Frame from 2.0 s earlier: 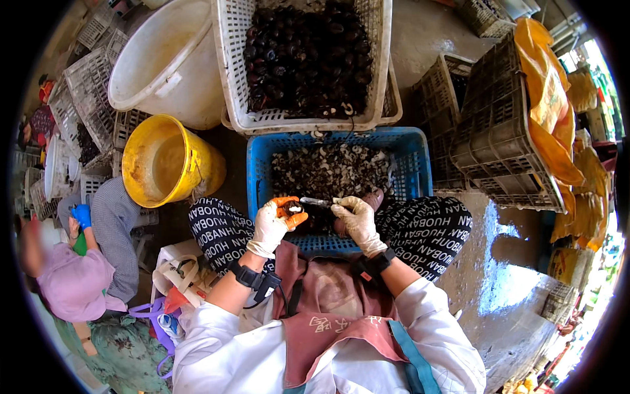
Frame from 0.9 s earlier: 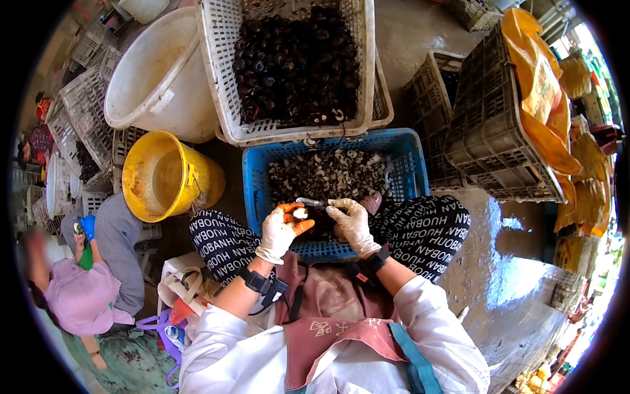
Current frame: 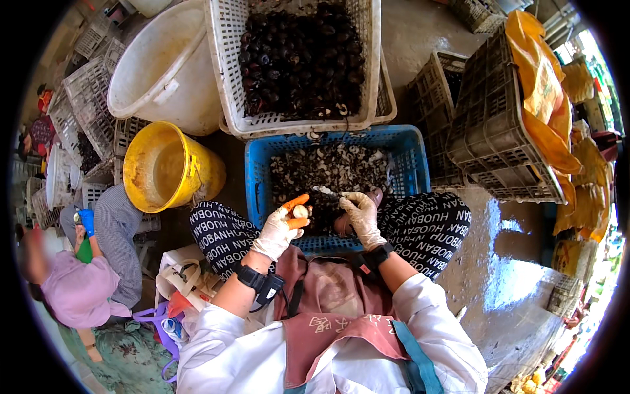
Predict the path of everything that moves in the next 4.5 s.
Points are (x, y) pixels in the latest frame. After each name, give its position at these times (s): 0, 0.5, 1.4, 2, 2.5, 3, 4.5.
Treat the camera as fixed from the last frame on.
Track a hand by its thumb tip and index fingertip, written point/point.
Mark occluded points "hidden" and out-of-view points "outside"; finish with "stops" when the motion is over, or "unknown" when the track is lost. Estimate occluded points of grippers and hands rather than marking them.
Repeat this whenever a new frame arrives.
small metal peeling knife: (329, 192) (309, 211) (312, 207) (321, 205) (309, 212) (315, 206) (315, 206)
right hand: (339, 201)/(341, 196) (328, 211)/(328, 203) (328, 209)/(330, 202) (331, 209)/(333, 202) (325, 213)/(326, 205) (327, 211)/(327, 204) (331, 212)/(333, 201)

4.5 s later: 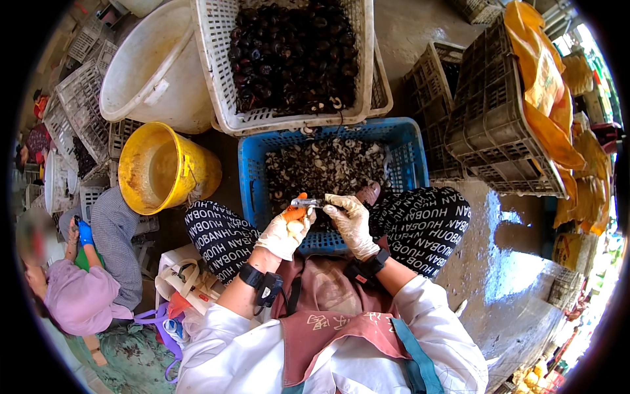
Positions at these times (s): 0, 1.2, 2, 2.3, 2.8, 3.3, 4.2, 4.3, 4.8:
small metal peeling knife: (311, 203) (319, 201) (318, 199) (309, 206) (311, 203) (310, 208) (325, 193) (309, 206) (329, 192)
right hand: (327, 209)/(329, 198) (332, 204)/(333, 196) (331, 203)/(332, 196) (326, 208)/(327, 199) (326, 206)/(325, 198) (327, 211)/(328, 200) (338, 200)/(340, 192) (327, 211)/(327, 201) (341, 198)/(342, 192)

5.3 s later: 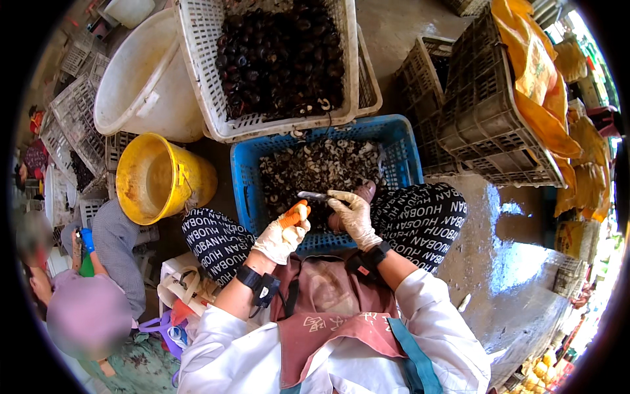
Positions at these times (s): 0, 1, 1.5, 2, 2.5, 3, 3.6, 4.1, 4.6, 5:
small metal peeling knife: (316, 196) (336, 194) (330, 187) (333, 189) (300, 176) (297, 206) (305, 209) (300, 223) (313, 203) (314, 219)
water chestnut: (301, 208) (272, 190) (141, 56) hidden hidden hidden hidden hidden hidden hidden
water chestnut: hidden hidden hidden hidden (281, 175) (294, 202) (294, 214) (299, 226) (291, 219) (297, 230)
left hand: (295, 215)/(302, 203) (263, 185)/(271, 180) (210, 88)/(214, 77) (254, 108)/(259, 96) (294, 186)/(289, 161) (303, 214)/(298, 193) (300, 230)/(300, 213) (305, 238)/(304, 220) (301, 231)/(295, 209) (301, 244)/(302, 226)
right hand: (330, 202)/(329, 194) (337, 196)/(334, 197) (336, 194)/(333, 195) (338, 191)/(335, 195) (315, 182)/(315, 178) (313, 209)/(313, 201) (318, 210)/(319, 207) (315, 222)/(312, 215) (329, 207)/(327, 201) (336, 211)/(331, 203)

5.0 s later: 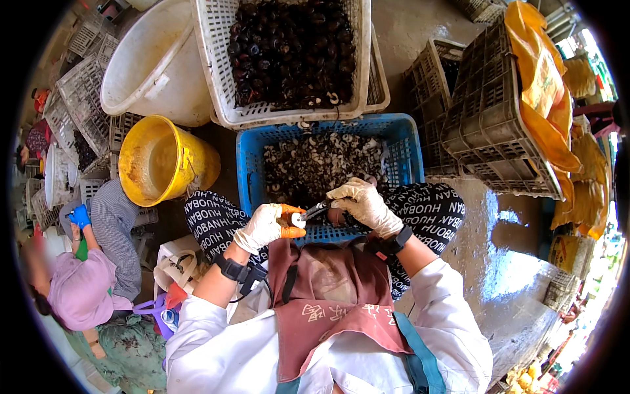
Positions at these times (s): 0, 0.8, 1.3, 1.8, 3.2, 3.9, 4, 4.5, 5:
small metal peeling knife: (316, 210) (312, 204) (300, 215) (302, 192) (313, 203) (310, 201) (311, 205) (298, 204) (310, 200)
water chestnut: (298, 220) (293, 212) (294, 222) (304, 207) (289, 208) (286, 201) (288, 208) (290, 206) (283, 198)
left hand: (302, 234)/(304, 216) (299, 224)/(299, 201) (298, 234)/(301, 214) (312, 221)/(303, 201) (299, 219)/(298, 200) (297, 213)/(292, 192) (298, 220)/(295, 200) (301, 214)/(299, 198) (295, 208)/(287, 189)
right hand: (337, 204)/(333, 195) (328, 203)/(325, 198) (317, 213)/(313, 206) (315, 198)/(311, 202) (329, 203)/(331, 197) (327, 201)/(330, 196) (328, 204)/(331, 198) (316, 204)/(318, 197) (327, 203)/(330, 196)

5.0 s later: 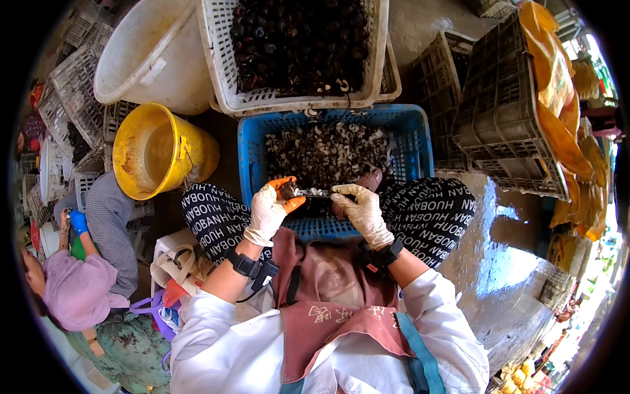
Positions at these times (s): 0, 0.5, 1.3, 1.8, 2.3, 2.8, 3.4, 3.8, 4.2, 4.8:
small metal peeling knife: (316, 193) (301, 186) (309, 194) (316, 189) (308, 193) (311, 192) (320, 188) (321, 188) (310, 194) (307, 200)
water chestnut: (288, 190) (320, 208) (306, 203) (306, 202) (306, 200) (303, 193) (311, 206) (310, 206) (310, 197) (306, 200)
left hand: (301, 202)/(293, 180) (326, 219)/(323, 200) (313, 215)/(310, 197) (317, 215)/(310, 198) (317, 213)/(311, 190) (315, 204)/(310, 183) (322, 218)/(316, 197) (321, 220)/(315, 202) (300, 197)/(308, 180) (302, 198)/(310, 187)
right hand: (335, 196)/(337, 189) (320, 189)/(322, 186) (327, 197)/(328, 191) (333, 192)/(334, 188) (326, 196)/(328, 188) (328, 197)/(330, 188) (340, 192)/(340, 184) (338, 194)/(341, 186) (327, 197)/(328, 188) (324, 203)/(326, 194)

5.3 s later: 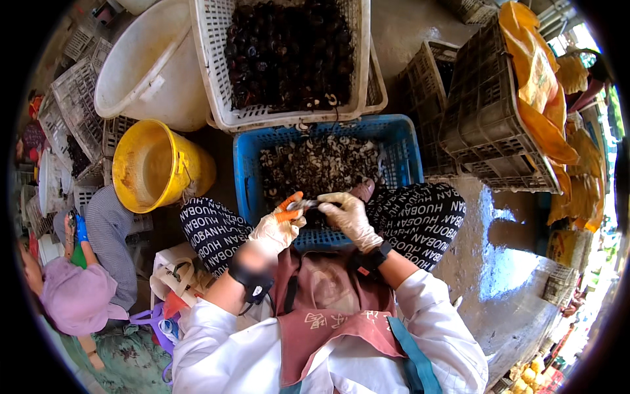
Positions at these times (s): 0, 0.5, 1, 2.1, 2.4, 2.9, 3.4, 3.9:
small metal peeling knife: (306, 204) (316, 198) (317, 199) (316, 198) (301, 208) (321, 195) (301, 210) (320, 197)
left hand: (293, 208)/(300, 195) (296, 215)/(301, 205) (300, 219)/(303, 209) (296, 211)/(305, 201) (289, 207)/(299, 198) (297, 212)/(305, 199) (292, 212)/(303, 205) (298, 213)/(303, 199)
right hand: (321, 209)/(323, 202) (330, 203)/(332, 196) (329, 201)/(330, 194) (329, 202)/(329, 198) (318, 210)/(318, 201) (334, 200)/(334, 194) (318, 212)/(317, 204) (334, 202)/(336, 192)

